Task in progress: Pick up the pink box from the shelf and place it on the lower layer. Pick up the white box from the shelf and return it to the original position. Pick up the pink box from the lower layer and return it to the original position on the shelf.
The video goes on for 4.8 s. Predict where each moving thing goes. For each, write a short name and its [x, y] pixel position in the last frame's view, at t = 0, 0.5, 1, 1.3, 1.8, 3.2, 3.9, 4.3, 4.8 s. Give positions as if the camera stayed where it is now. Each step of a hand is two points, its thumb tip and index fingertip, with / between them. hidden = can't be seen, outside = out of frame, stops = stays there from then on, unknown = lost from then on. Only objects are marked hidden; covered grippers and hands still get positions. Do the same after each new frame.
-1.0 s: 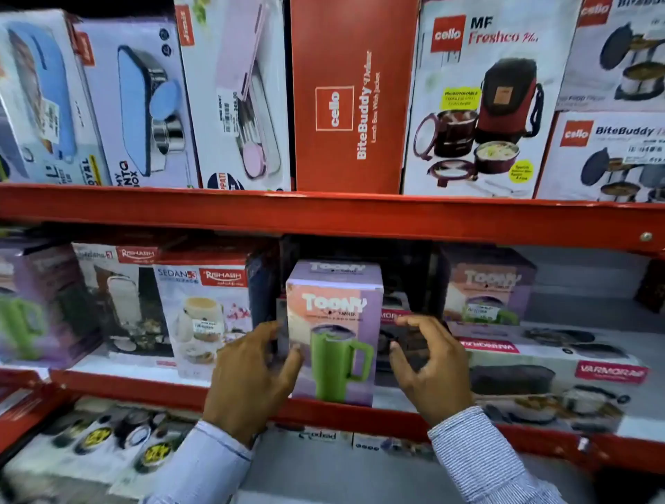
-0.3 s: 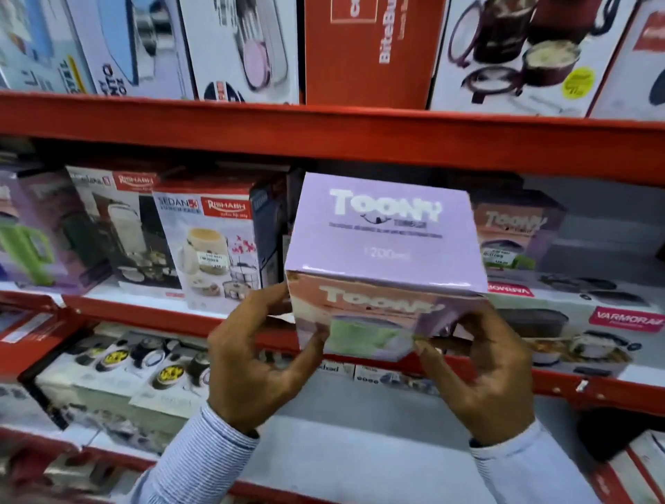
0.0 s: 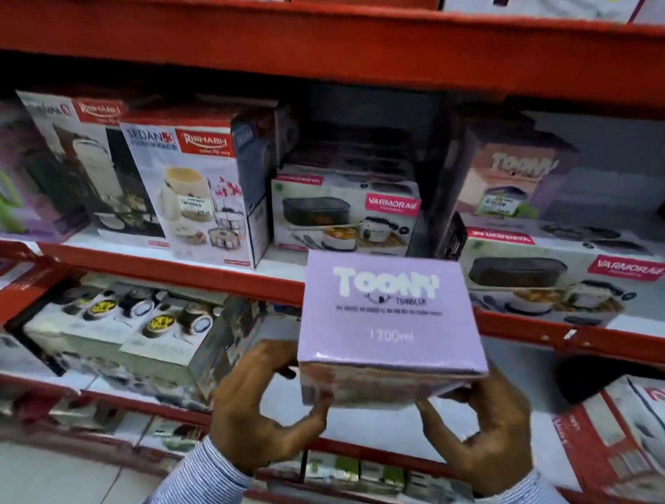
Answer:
pink and purple Toony tumbler box: [387, 330] [366, 386] [375, 377] [375, 377] [375, 377] [375, 377] [372, 385] [436, 365] [581, 234]
white Varmora lunch box carton: [556, 275] [556, 275] [556, 275] [556, 275] [494, 226] [336, 244] stops
left hand: [326, 391]/[308, 345] [333, 414]/[336, 393] [363, 322]/[370, 303] [461, 287]/[441, 243] [405, 247]/[385, 197] [266, 285]/[244, 249] [345, 416]/[336, 375] [393, 378]/[381, 334] [518, 263]/[494, 212]
right hand: [420, 396]/[444, 347] [386, 419]/[391, 391] [522, 352]/[556, 331] [607, 300]/outside [542, 272]/[592, 240] [430, 309]/[439, 275] [401, 420]/[405, 377] [477, 393]/[484, 352] [605, 267]/[619, 231]

